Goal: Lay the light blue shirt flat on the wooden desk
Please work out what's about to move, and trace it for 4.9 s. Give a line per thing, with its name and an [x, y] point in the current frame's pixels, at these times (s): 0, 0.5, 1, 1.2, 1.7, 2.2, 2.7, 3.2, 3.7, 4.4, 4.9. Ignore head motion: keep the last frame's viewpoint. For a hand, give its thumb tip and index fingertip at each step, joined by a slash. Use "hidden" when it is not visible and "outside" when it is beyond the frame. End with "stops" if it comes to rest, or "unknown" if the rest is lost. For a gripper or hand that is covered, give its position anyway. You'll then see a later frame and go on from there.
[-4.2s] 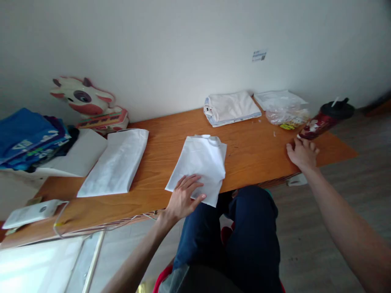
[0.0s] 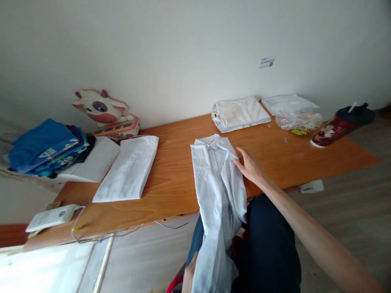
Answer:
light blue short-sleeved shirt: [219, 203] [218, 205] [224, 213] [225, 211] [218, 214] [212, 208] [218, 216] [211, 207] [213, 202] [215, 201] [217, 195]
right hand: [237, 157]/[237, 148] [236, 232]/[251, 216] [260, 239]/[258, 231] [250, 248]/[246, 250] [254, 249]/[259, 229] [236, 228]/[237, 222] [284, 233]/[283, 228] [234, 189]/[232, 183] [248, 184]/[244, 175] [254, 166]/[250, 155] [247, 159]/[255, 151]

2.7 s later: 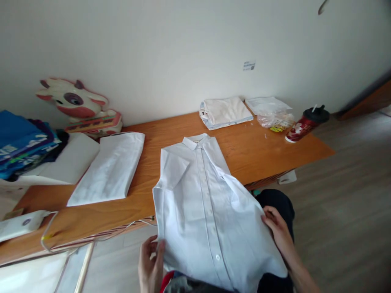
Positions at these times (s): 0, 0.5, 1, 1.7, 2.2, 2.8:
light blue short-sleeved shirt: [206, 208] [200, 199] [202, 194] [204, 194] [206, 189] [206, 189]
left hand: [164, 240]/[158, 237] [174, 183]/[173, 176] [169, 184]/[171, 177] [175, 165]/[167, 154] [174, 165]/[167, 155] [156, 216]/[157, 215]
right hand: [264, 215]/[263, 211] [221, 180]/[220, 175] [233, 175]/[230, 167] [239, 158]/[235, 149] [233, 153]/[240, 146] [252, 203]/[253, 198]

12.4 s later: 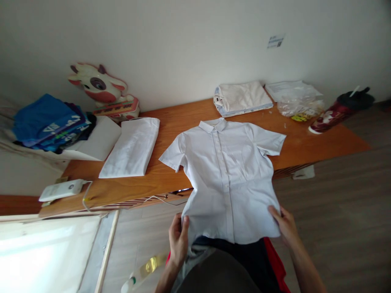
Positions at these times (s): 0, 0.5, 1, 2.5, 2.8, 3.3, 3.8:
left hand: [187, 217]/[188, 220] [186, 218]/[187, 219] [190, 197]/[191, 201] [170, 157]/[166, 154] [170, 151]/[167, 154] [195, 141]/[198, 138] [195, 146]/[193, 138]

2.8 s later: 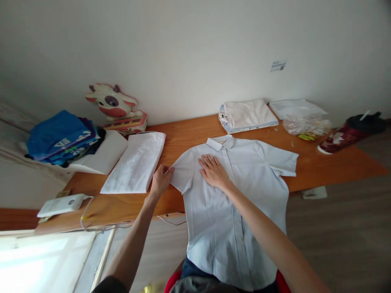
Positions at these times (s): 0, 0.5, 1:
left hand: [175, 167]/[171, 170] [201, 159]/[203, 156] [200, 162]/[198, 153]
right hand: [201, 169]/[198, 159] [220, 149]/[215, 144] [203, 166]/[197, 159]

